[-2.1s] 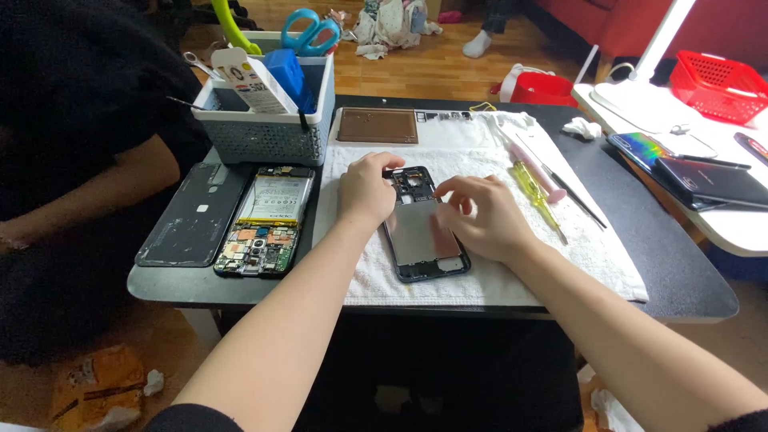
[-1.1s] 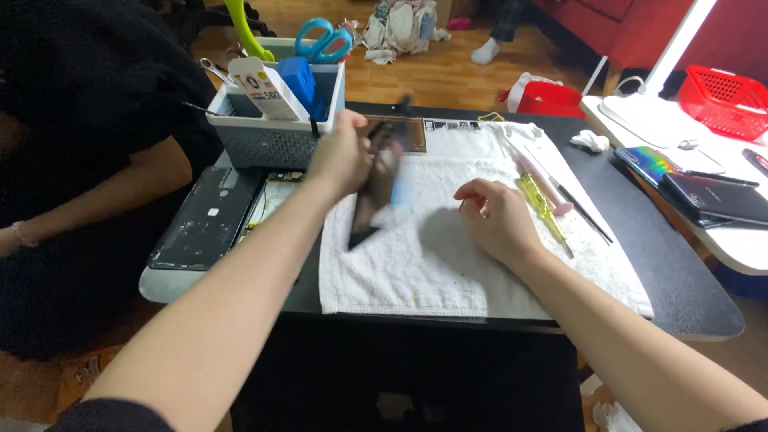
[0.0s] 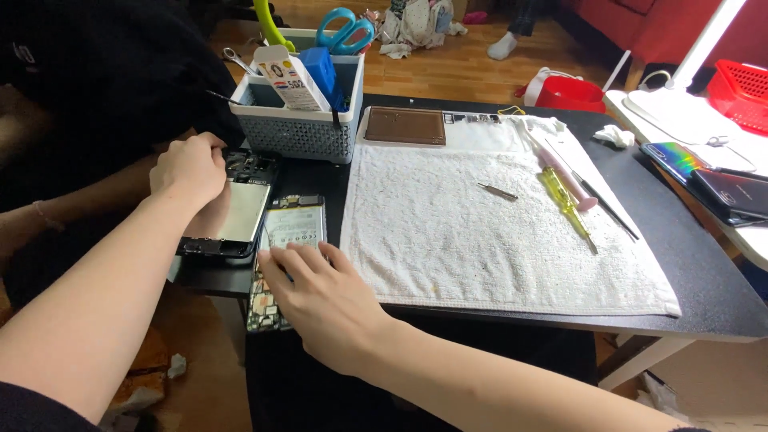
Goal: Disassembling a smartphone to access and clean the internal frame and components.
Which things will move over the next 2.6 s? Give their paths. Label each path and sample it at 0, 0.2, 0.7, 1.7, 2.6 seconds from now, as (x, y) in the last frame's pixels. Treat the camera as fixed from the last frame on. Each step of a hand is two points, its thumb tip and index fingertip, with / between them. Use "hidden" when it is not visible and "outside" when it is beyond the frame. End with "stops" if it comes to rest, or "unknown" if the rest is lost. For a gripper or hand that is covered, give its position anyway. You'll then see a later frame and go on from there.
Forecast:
black phone midframe with silver plate: (233, 206) (234, 204) (255, 210) (263, 213) (256, 210)
opened phone with exposed battery and circuit board: (288, 254) (292, 259) (403, 194) (424, 196) (460, 180)
left hand: (215, 150)/(226, 147) (216, 151)/(228, 148) (234, 155)/(238, 151) (242, 151)/(241, 148) (438, 202)/(461, 159)
right hand: (310, 309)/(263, 254) (320, 315)/(269, 265) (436, 213)/(394, 195) (472, 231)/(434, 176) (482, 189)/(479, 153)

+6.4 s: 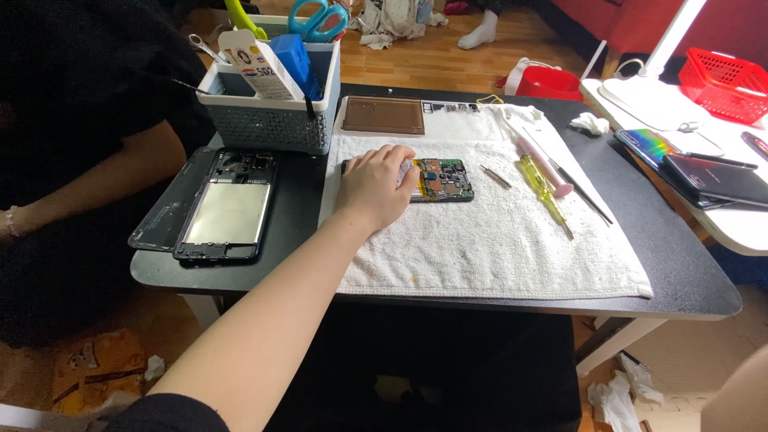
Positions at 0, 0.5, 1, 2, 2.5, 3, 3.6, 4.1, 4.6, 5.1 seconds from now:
opened phone with exposed battery and circuit board: (414, 180) (412, 179) (409, 181) (432, 185) (433, 185) (433, 185) (434, 186) (428, 194) stops
short metal pry tool: (496, 176) (495, 175) hidden hidden (396, 172) (395, 175) (392, 174) hidden hidden hidden
left hand: (418, 167)/(414, 158) (374, 158)/(371, 146) (375, 212)/(378, 148) (369, 169)/(382, 152) (373, 171)/(380, 153) (381, 172)/(385, 158) (383, 172)/(390, 165) (379, 174)/(387, 176) (379, 172)/(390, 166) (382, 181)/(386, 161)
right hand: outside (490, 181)/(488, 167) (502, 177)/(509, 172) (382, 148)/(388, 171) (394, 144)/(391, 165) (393, 145)/(393, 169) (390, 147)/(391, 168) (379, 155)/(399, 176) (385, 158)/(393, 169) (385, 160)/(380, 157)

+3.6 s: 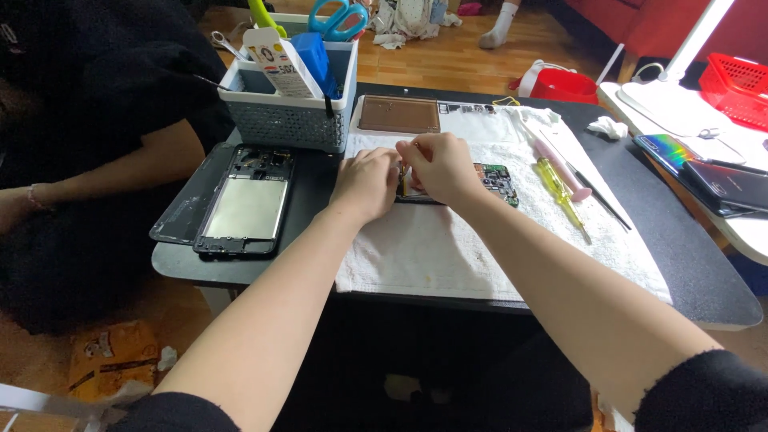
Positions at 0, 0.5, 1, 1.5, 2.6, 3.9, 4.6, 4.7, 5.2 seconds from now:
left hand: (395, 170)/(402, 163) (392, 171)/(400, 174) (392, 169)/(403, 164) (394, 179)/(399, 159) (395, 191)/(394, 145) (392, 189)/(389, 122) (399, 192)/(393, 130) stops
right hand: (404, 144)/(404, 166) (393, 152)/(412, 174) (399, 155)/(407, 167) (399, 157)/(393, 155) (407, 161)/(396, 157) stops

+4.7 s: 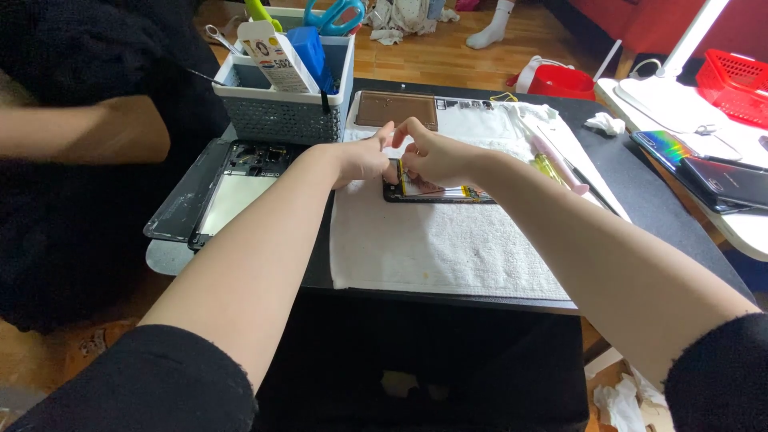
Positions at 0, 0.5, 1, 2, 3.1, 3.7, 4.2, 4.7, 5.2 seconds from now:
short metal pry tool: hidden hidden hidden hidden (422, 177) (424, 176) (426, 176) (431, 168) (437, 170)
left hand: (397, 188)/(391, 126) (398, 188)/(389, 127) (396, 187)/(393, 155) (395, 188)/(390, 155) (409, 159)/(412, 158) (405, 156)/(409, 156) (411, 140)/(408, 147) (387, 106)/(383, 89) (367, 103)/(370, 93)
right hand: (407, 156)/(396, 151) (409, 159)/(396, 151) (421, 163)/(404, 162) (407, 175)/(404, 179) (417, 160)/(411, 165) (415, 156)/(414, 160) (412, 153)/(412, 165) (425, 155)/(420, 153) (432, 150)/(426, 149)

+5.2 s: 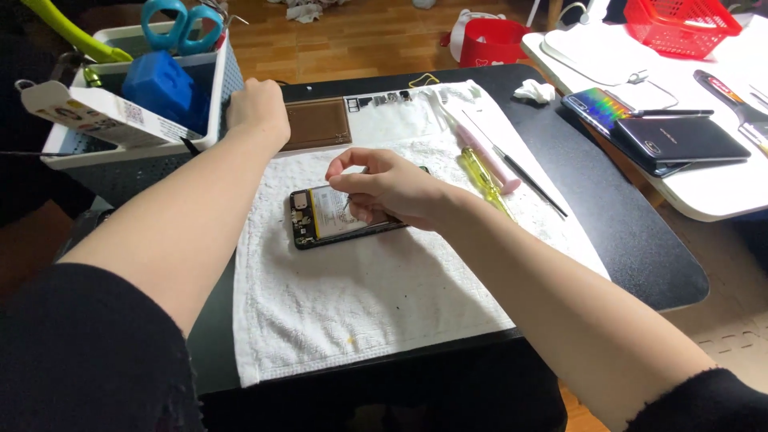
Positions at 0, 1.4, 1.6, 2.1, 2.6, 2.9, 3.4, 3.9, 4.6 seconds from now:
short metal pry tool: (347, 203) (345, 195) (346, 194) (351, 185) hidden hidden hidden hidden hidden
left hand: (265, 122)/(268, 108) (320, 239)/(315, 194) (317, 225)/(312, 192) (316, 210)/(307, 191) (313, 209)/(307, 184) (313, 224)/(302, 182) (314, 242)/(306, 183) (315, 245)/(307, 183) (320, 230)/(310, 178)
right hand: (334, 183)/(329, 181) (336, 178)/(333, 180) (336, 176)/(331, 180) (352, 164)/(334, 172) (343, 175)/(327, 178) stops

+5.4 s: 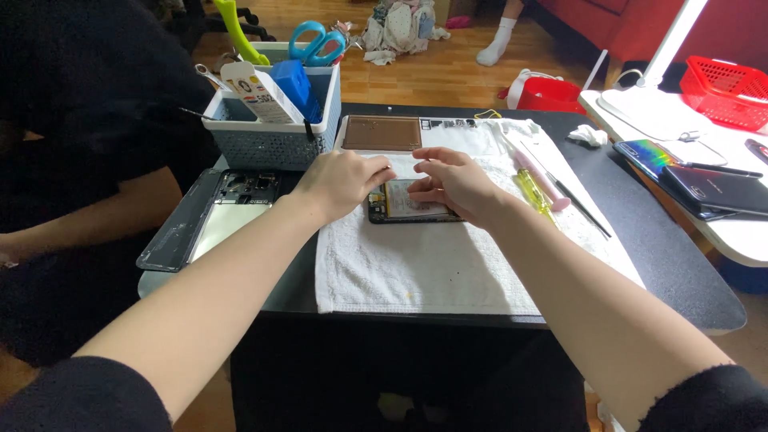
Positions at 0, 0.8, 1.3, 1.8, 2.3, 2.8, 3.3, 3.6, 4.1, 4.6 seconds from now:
short metal pry tool: hidden (444, 136) (449, 122) (452, 131) hidden hidden hidden hidden hidden hidden
left hand: (393, 167)/(385, 177) (393, 117)/(402, 124) (428, 140)/(430, 150) (450, 155)/(443, 147) (459, 144)/(441, 143) (462, 138)/(452, 131) (469, 146)/(460, 141) (468, 146)/(459, 141) (448, 142)/(455, 136) (457, 136)/(461, 141)
right hand: (423, 165)/(414, 157) (460, 131)/(459, 142) (454, 122)/(462, 132) (460, 125)/(463, 139) (488, 134)/(479, 129) (494, 153)/(483, 145) (495, 156)/(481, 150) stops

